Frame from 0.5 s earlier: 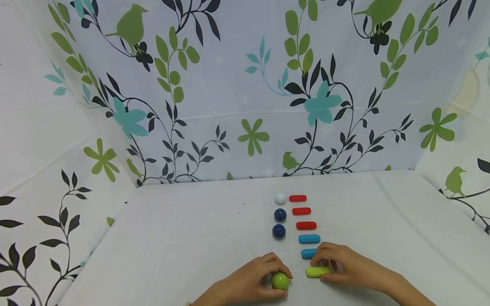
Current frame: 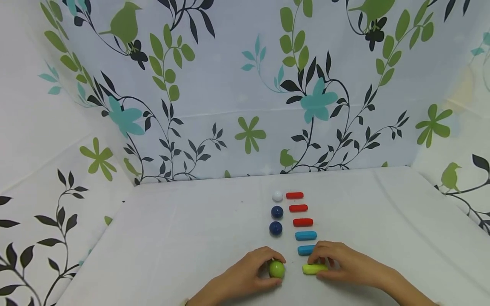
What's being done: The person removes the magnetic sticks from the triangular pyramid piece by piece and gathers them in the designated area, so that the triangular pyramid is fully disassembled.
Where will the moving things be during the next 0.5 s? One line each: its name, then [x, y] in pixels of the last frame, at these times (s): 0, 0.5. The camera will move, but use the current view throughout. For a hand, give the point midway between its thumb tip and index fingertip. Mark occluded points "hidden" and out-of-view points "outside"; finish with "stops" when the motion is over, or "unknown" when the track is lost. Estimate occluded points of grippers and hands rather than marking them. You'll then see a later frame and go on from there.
lime green ball: [277, 269] [279, 256]
left hand: [280, 271] [279, 256]

